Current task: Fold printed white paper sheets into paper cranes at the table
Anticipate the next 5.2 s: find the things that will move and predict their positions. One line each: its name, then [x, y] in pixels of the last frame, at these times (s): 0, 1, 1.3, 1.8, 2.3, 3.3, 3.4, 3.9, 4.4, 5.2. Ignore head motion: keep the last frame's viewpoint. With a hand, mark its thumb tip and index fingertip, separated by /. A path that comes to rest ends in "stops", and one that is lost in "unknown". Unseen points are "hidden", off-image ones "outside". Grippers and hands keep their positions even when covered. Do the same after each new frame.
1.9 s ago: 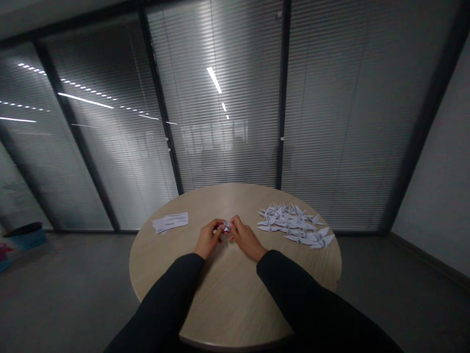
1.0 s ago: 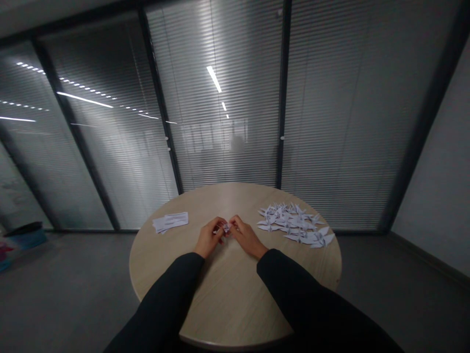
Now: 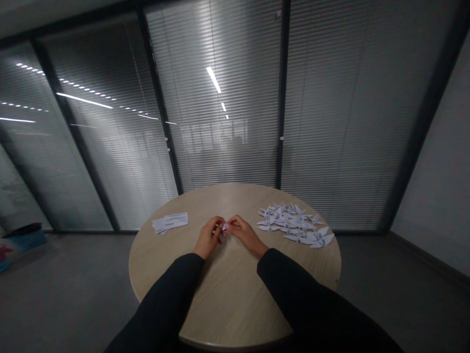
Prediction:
right hand: [226, 225]/[228, 226] [232, 217]/[232, 222] [231, 220]/[232, 223] [228, 224]/[230, 229] [228, 225]/[228, 228] [230, 224]/[229, 227] [231, 224]/[229, 227] [231, 223]/[230, 229] [230, 223]/[231, 229] [235, 219]/[237, 226]

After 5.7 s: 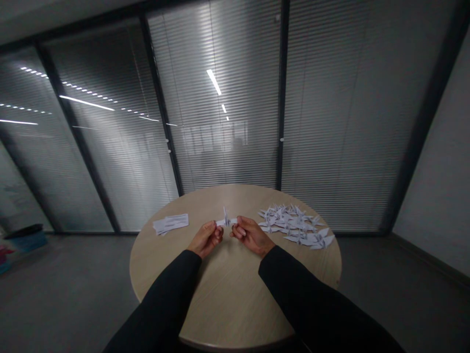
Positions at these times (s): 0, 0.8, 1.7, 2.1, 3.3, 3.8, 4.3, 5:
folded white paper crane: [227, 223] [228, 222] [225, 232] [225, 230] [234, 229] [231, 228] [227, 230] [225, 234]
left hand: [216, 223]/[216, 231] [217, 223]/[218, 232] [224, 225]/[226, 227] [226, 225]/[225, 228] [232, 234]/[228, 216] [228, 231]/[230, 221] [224, 224]/[224, 215] [229, 230]/[230, 233]
right hand: [238, 219]/[240, 229] [240, 216]/[241, 224] [233, 221]/[238, 231] [232, 222]/[230, 218] [233, 221]/[235, 223] [236, 222]/[235, 223] [232, 224]/[233, 227] [229, 226]/[227, 226]

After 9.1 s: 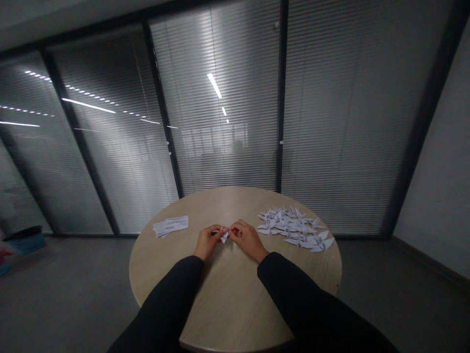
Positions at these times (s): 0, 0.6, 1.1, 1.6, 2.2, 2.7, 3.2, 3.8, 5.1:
folded white paper crane: [224, 235] [224, 235] [224, 236] [224, 236] [224, 236] [224, 237] [225, 237] [227, 227] [232, 230]
left hand: [228, 229]/[228, 233] [228, 230]/[227, 233] [229, 230]/[227, 234] [228, 229]/[226, 234] [228, 229]/[226, 234] [229, 230]/[227, 235] [228, 229]/[227, 234] [229, 233]/[225, 223] [231, 236]/[226, 219]
right hand: [230, 232]/[229, 235] [230, 232]/[227, 232] [231, 232]/[228, 234] [230, 232]/[229, 236] [230, 230]/[230, 237] [226, 231]/[229, 237] [227, 230]/[229, 236] [231, 226]/[231, 226] [236, 223]/[237, 227]

